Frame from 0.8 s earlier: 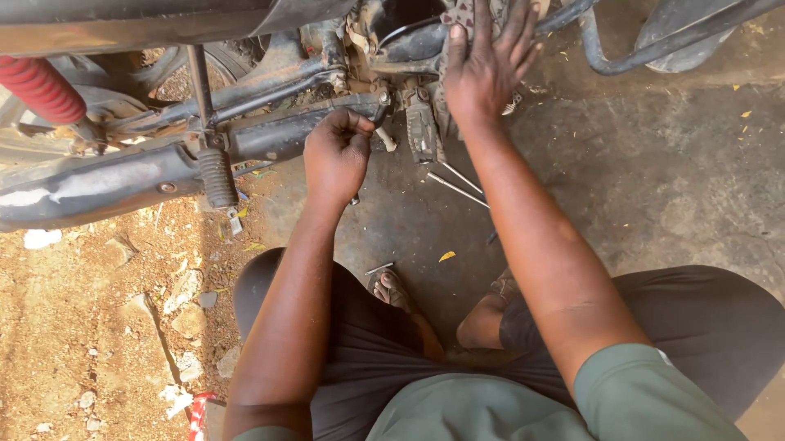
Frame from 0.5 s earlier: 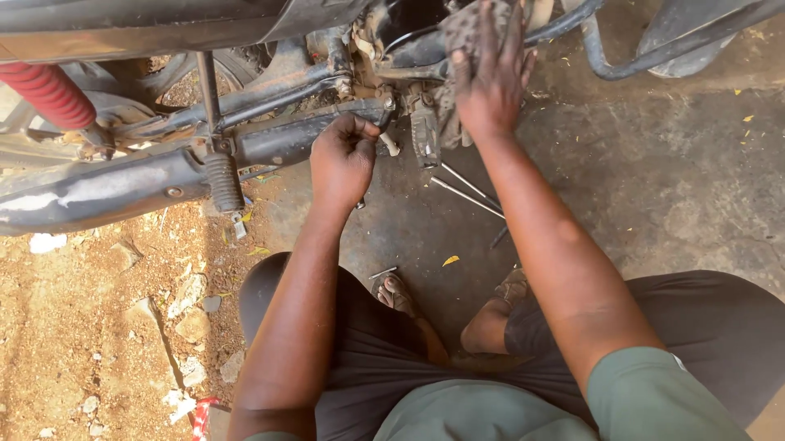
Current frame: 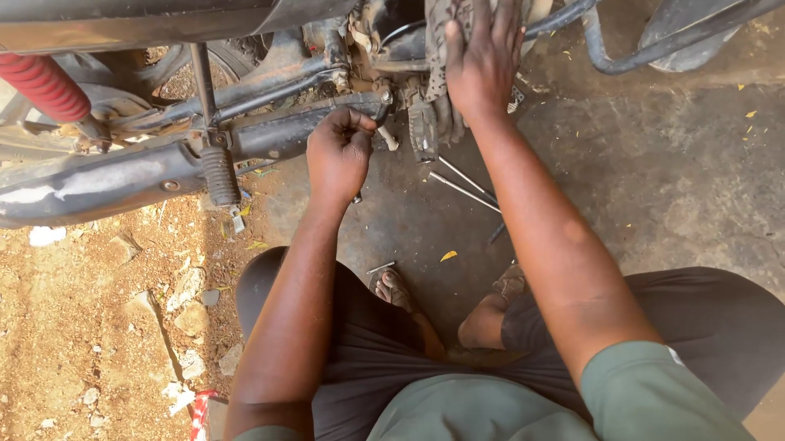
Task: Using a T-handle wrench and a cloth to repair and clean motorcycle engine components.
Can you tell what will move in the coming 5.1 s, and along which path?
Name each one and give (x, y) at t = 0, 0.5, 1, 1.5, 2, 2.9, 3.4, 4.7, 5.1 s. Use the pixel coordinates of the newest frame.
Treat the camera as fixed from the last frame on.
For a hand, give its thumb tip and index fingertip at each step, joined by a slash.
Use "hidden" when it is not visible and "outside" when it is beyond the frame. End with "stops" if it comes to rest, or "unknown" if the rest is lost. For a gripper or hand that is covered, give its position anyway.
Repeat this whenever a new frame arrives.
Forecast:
grey patterned cloth: (446, 51) (450, 47) (455, 42) (455, 48) (425, 66) (457, 60) (533, 93) (482, 146) (445, 176)
left hand: (362, 135)/(370, 128) (367, 132)/(372, 127) (369, 130)/(372, 128) (370, 130)/(373, 128) (375, 131)/(372, 126) (381, 126)/(384, 124) (376, 138)/(378, 132) (450, 160)/(484, 145) (447, 155)/(480, 149)

